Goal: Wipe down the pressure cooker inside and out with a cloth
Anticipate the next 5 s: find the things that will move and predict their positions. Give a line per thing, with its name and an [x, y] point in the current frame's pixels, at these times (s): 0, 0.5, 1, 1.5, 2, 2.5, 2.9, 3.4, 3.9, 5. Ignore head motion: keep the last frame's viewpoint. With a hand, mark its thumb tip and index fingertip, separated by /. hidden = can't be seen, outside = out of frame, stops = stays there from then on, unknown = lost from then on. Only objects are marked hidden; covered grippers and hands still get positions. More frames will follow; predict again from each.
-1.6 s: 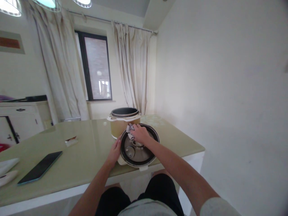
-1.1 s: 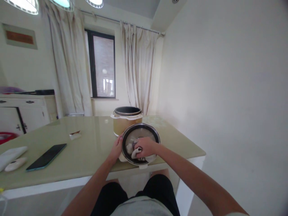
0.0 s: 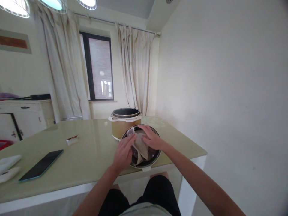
patterned beige cloth: [140, 147] [150, 144] [147, 142] [144, 140] [135, 152] [146, 150] [132, 147] [146, 148] [134, 144] [139, 138]
left hand: [133, 147]/[135, 135] [151, 149]/[154, 137] unknown
right hand: [142, 137]/[138, 126] [157, 135]/[155, 131] [156, 138]/[152, 139] [154, 141]/[151, 143] [155, 141]/[152, 142] [155, 140]/[151, 143] [154, 141]/[151, 142] [155, 140]/[151, 142] [155, 140]/[151, 143] [156, 140]/[152, 145]

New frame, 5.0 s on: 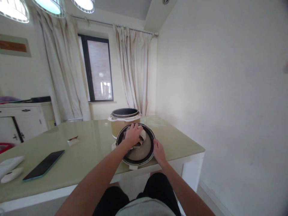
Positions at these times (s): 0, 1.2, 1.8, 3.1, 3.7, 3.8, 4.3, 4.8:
patterned beige cloth: [138, 137] [142, 151] [141, 137] [145, 146] [132, 146] [132, 143] [144, 146] [134, 141]
left hand: [139, 137]/[142, 130] [145, 150]/[147, 146] [141, 136]/[144, 130] [147, 143]/[150, 140] [130, 144]/[137, 145] [132, 139]/[138, 139] [147, 144]/[149, 142] [136, 138]/[140, 134]

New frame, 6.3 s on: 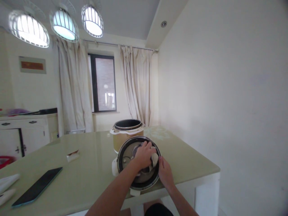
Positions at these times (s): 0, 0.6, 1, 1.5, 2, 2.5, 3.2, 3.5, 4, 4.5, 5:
round pressure cooker lid: [139, 163] [139, 163] [139, 164] [139, 163] [139, 163] [139, 164] [138, 163] [138, 163] [140, 162] [139, 165] [145, 163]
patterned beige cloth: [149, 161] [140, 168] [146, 157] [145, 168] [148, 158] [136, 163] [140, 157] [142, 154] [148, 162] [130, 165] [136, 151]
left hand: [149, 159]/[153, 153] [143, 165]/[148, 162] [145, 155]/[150, 148] [148, 166]/[152, 163] [148, 158]/[153, 152] [140, 159]/[144, 154] unknown
right hand: [160, 156]/[156, 161] [160, 155]/[155, 161] [159, 156]/[154, 160] [159, 155]/[154, 159] [159, 156]/[154, 159] [159, 156]/[155, 160] [160, 156]/[156, 163] [160, 157]/[156, 162] [159, 159]/[157, 149] [128, 174]/[132, 154] [132, 158]/[126, 156]

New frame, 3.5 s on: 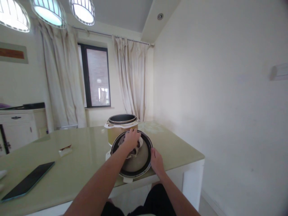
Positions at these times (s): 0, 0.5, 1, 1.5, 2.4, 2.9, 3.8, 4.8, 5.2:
round pressure cooker lid: [132, 154] [134, 153] [133, 156] [139, 154] [140, 152] [140, 152] stops
patterned beige cloth: [135, 146] [141, 153] [125, 156] [130, 143] [151, 165] [127, 156] [139, 160] [151, 154] [134, 135]
left hand: [136, 142]/[139, 140] [140, 156]/[144, 140] [122, 158]/[115, 144] [119, 152]/[121, 151] [122, 150]/[124, 149] unknown
right hand: [152, 148]/[149, 153] [152, 149]/[151, 141] [122, 164]/[126, 146] [126, 150]/[120, 148] [154, 171]/[142, 153] [124, 152]/[120, 150] [145, 161]/[135, 154] [153, 150]/[149, 146] [131, 135]/[131, 135]

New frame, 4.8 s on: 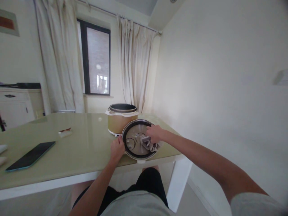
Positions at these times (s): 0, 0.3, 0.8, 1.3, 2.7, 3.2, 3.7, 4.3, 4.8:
patterned beige cloth: [150, 143] [135, 124] [128, 134] [142, 146] [135, 138] [143, 141] [136, 143] [143, 139] [140, 142]
right hand: [151, 139]/[148, 136] [132, 124]/[131, 124] [130, 135]/[122, 134] [148, 147]/[142, 147] [129, 139]/[128, 129] [144, 142]/[141, 138] [131, 146]/[130, 137] [142, 141]/[139, 134] [145, 152]/[138, 135]

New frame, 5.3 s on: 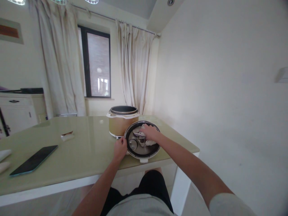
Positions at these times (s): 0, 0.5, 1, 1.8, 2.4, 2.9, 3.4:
patterned beige cloth: [144, 136] [142, 144] [139, 135] [149, 125] [154, 136] [135, 149] [136, 133]
right hand: [145, 139]/[140, 131] [142, 146]/[136, 140] [138, 135]/[136, 128] [142, 128]/[141, 131] [154, 134]/[149, 132] [128, 147]/[126, 145] [134, 125]/[133, 120]

